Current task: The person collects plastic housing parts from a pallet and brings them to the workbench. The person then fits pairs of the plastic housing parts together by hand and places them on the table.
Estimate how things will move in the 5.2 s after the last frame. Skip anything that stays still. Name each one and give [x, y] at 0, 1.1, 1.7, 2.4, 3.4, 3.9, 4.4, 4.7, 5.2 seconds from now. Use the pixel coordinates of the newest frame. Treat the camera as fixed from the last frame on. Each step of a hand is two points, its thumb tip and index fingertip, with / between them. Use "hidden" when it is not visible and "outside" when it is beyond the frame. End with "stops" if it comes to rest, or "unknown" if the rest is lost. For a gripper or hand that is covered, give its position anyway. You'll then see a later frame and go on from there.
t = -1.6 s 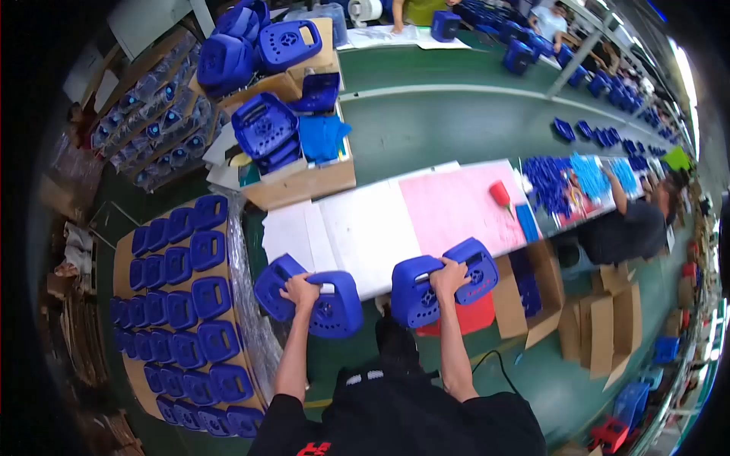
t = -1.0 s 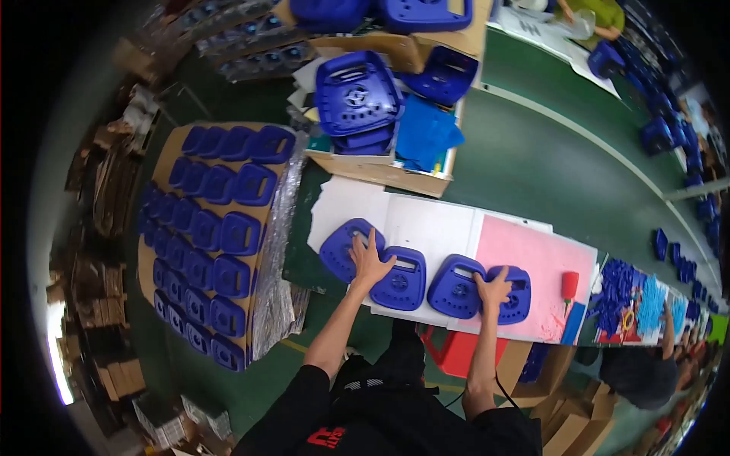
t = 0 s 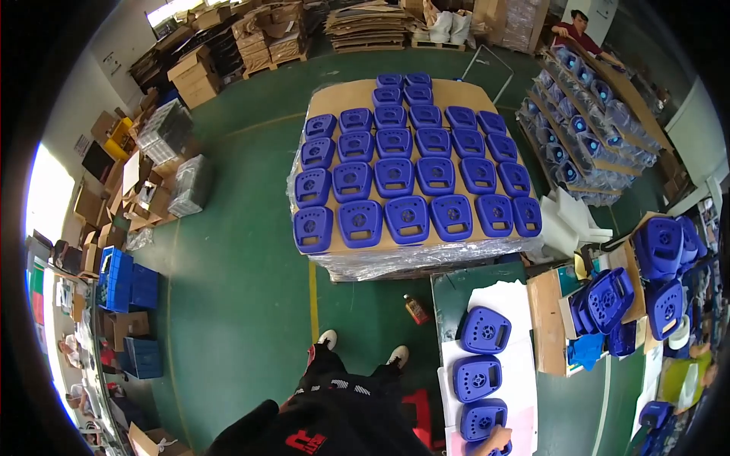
left hand: [297, 383]/[298, 388] [225, 278]/[228, 278] [212, 173]/[214, 175] [277, 85]/[276, 87] [401, 54]/[400, 56] [441, 60]/[440, 62] [479, 111]/[491, 115] [473, 125]/[496, 129] [479, 121]/[491, 123]
right hand: [498, 424]/[503, 427] [283, 259]/[284, 262] [263, 159]/[261, 163] [295, 138]/[295, 140] [407, 79]/[396, 85] [408, 82]/[399, 88] [406, 90]/[393, 94] [415, 97]/[399, 101] [415, 97]/[404, 103]

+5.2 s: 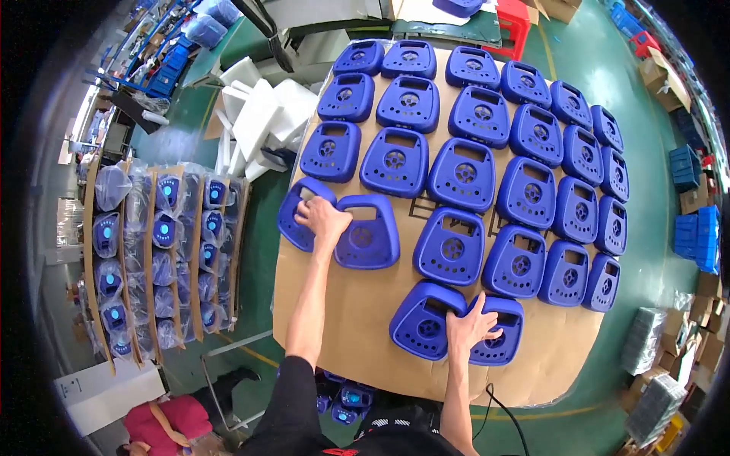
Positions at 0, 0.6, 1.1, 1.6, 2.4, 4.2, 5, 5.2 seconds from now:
blue plastic housing half: [305, 213] [322, 145] [310, 169] [286, 318] hidden [675, 166] outside outside
blue plastic housing half: [365, 231] [395, 162] [378, 191] [350, 352] hidden [681, 153] outside outside
blue plastic housing half: [331, 152] [320, 165] [311, 176] [289, 326] hidden hidden outside outside
blue plastic housing half: [395, 162] [391, 179] [388, 193] [362, 351] hidden hidden outside outside
stack of blue housing halves: [425, 320] [427, 321] [427, 321] [435, 358] outside [706, 139] outside outside
stack of blue housing halves: [495, 331] [495, 330] [497, 333] [504, 355] outside [708, 148] outside outside
left hand: [343, 212]/[320, 201] [386, 137]/[341, 115] [368, 166]/[345, 148] [326, 331]/[321, 316] unknown
right hand: [453, 313]/[487, 293] [453, 316]/[485, 295] [455, 318]/[468, 315] [472, 354]/[477, 342] outside unknown

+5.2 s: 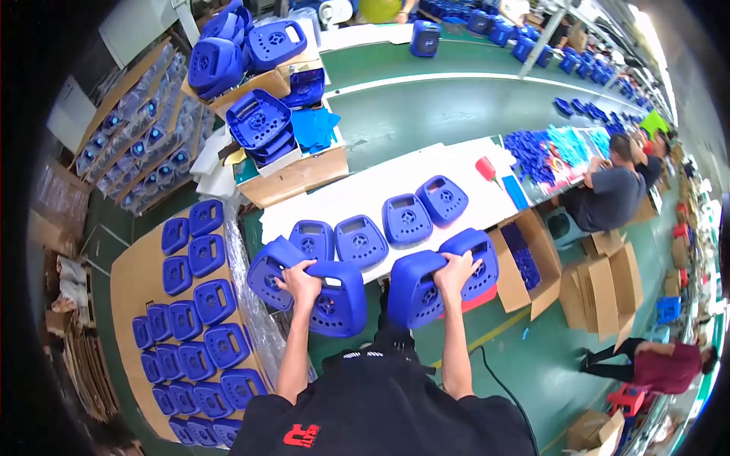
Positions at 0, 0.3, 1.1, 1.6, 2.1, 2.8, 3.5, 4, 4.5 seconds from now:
blue plastic housing half: [277, 274] [297, 238] [302, 228] [304, 223] [304, 227] [338, 171] [372, 174] [375, 177] [372, 162]
blue plastic housing half: [334, 299] [354, 244] [353, 227] [351, 233] [356, 235] [368, 180] [401, 191] [406, 186] [397, 187]
blue plastic housing half: [281, 270] [300, 237] hidden hidden hidden [305, 223] stops
blue plastic housing half: [341, 295] [358, 241] hidden hidden hidden hidden hidden hidden hidden
stack of blue housing halves: [416, 290] [404, 203] [397, 197] [403, 173] stops
stack of blue housing halves: [471, 264] [447, 194] stops
left hand: [320, 270]/[313, 264] [334, 227]/[327, 223] [335, 218]/[315, 212] [298, 218]/[297, 219] [303, 218]/[309, 210] [351, 144]/[355, 143] [374, 152]/[378, 134] [373, 159]/[372, 138] [366, 176]/[351, 145]
right hand: [441, 262]/[443, 257] [420, 197]/[421, 191] [412, 200]/[423, 173] [333, 204]/[331, 197] [353, 206]/[350, 205] [367, 145]/[362, 133] [387, 149]/[385, 137] [388, 151]/[386, 140] [376, 182]/[376, 176]

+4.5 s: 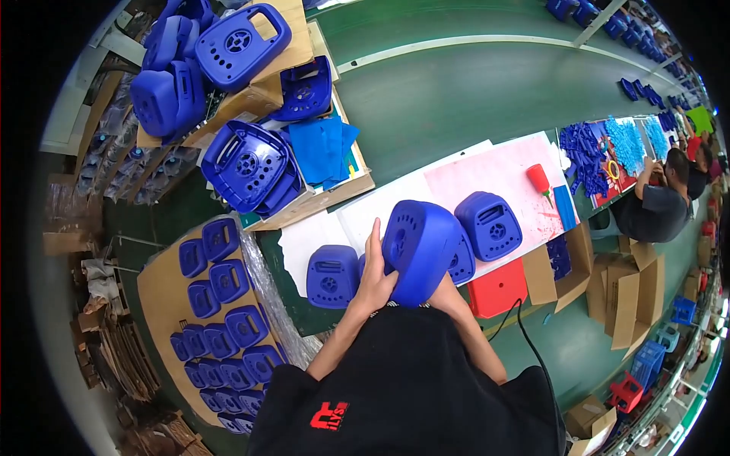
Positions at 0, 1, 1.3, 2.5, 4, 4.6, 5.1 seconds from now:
blue plastic housing half: [406, 247] [408, 266] [397, 274] [346, 298] [322, 320] [260, 291] [278, 253]
blue plastic housing half: [436, 258] [434, 268] [426, 274] [451, 300] [348, 313] [261, 290] [279, 253]
blue plastic housing half: [332, 276] [332, 276] [332, 276] [332, 276] [332, 276] [332, 281] [345, 296]
left hand: [399, 266]/[376, 220] [409, 290]/[393, 223] [411, 302]/[418, 243] [376, 269]/[402, 273] [325, 279]/[338, 262] [259, 298]/[253, 289] [275, 257]/[268, 248]
right hand: [411, 273]/[411, 259] [413, 292]/[458, 231] [416, 295]/[428, 266] [448, 263]/[445, 247] [353, 338]/[345, 288] [299, 285]/[297, 257] [325, 302]/[311, 283]

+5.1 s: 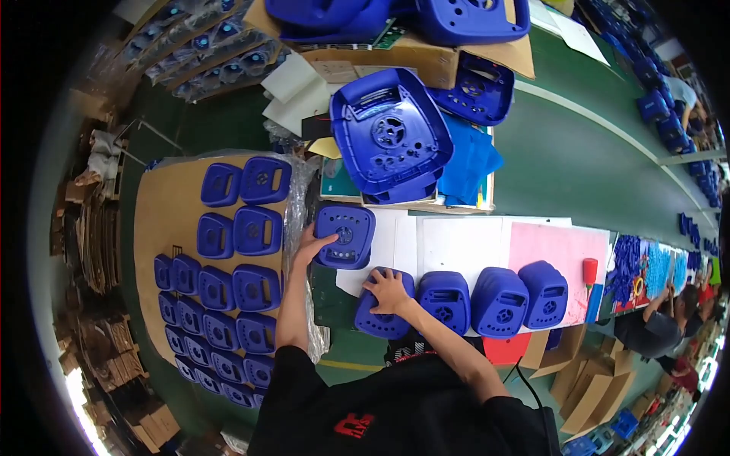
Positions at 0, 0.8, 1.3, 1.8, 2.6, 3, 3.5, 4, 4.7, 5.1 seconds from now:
blue plastic housing half: [384, 303] [386, 303] [383, 338] [467, 295] [507, 315] [505, 321] [518, 318] [529, 337] [527, 325] [533, 356]
blue plastic housing half: [444, 302] [442, 305] [451, 329] [500, 314] [537, 329] [552, 343] [553, 334] [559, 344] [564, 345] [560, 362]
left hand: [337, 238]/[328, 221] [390, 293]/[395, 289] [396, 340]/[391, 338] [470, 347]/[468, 330] [504, 378]/[511, 372] [502, 349]/[517, 314] [504, 352]/[530, 320] [521, 371]/[548, 337] [513, 369]/[536, 339] [525, 402]/[545, 348]
right hand: [375, 310]/[366, 284] [453, 289]/[447, 290] [474, 333]/[467, 334] [494, 368]/[506, 350] [527, 393]/[543, 377] [561, 397]/[582, 343] [561, 386]/[562, 338] [567, 389]/[573, 337] [565, 403]/[576, 363] [565, 406]/[569, 359]

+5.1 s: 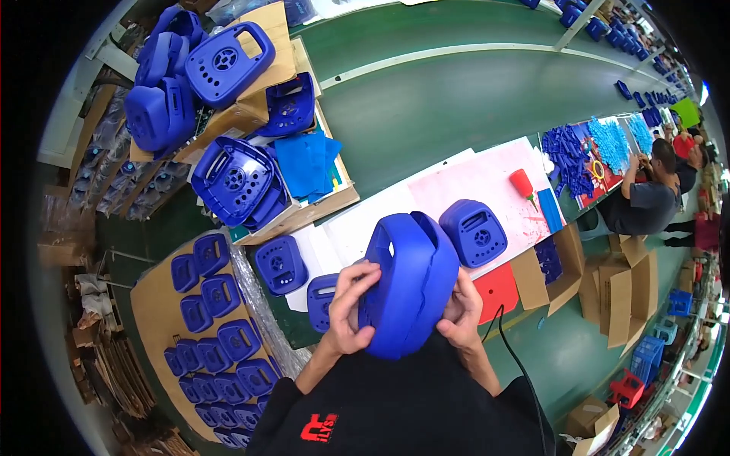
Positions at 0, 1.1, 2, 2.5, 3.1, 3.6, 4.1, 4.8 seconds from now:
blue plastic housing half: [323, 301] [323, 301] [323, 301] [323, 301] [325, 307] [329, 294] [382, 262] [392, 272]
blue plastic housing half: [370, 284] [370, 284] [370, 284] [370, 284] [371, 287] [382, 275] [411, 261] [424, 269]
blue plastic housing half: [395, 285] [337, 317] [322, 243] stops
blue plastic housing half: [435, 279] [352, 309] [322, 243] stops
left hand: [378, 331]/[376, 270] [301, 302]/[340, 289] [316, 312]/[327, 311] [325, 291]/[334, 289] [323, 315]/[329, 324] [325, 311]/[336, 308] [387, 308]/[389, 284] [375, 281]/[368, 246]
right hand: [443, 323]/[437, 271] [379, 350]/[366, 344] [330, 252]/[329, 234] [360, 256]/[359, 263] [370, 264]/[371, 272] [387, 313]/[376, 307] [421, 303]/[407, 277] [434, 296]/[431, 254]

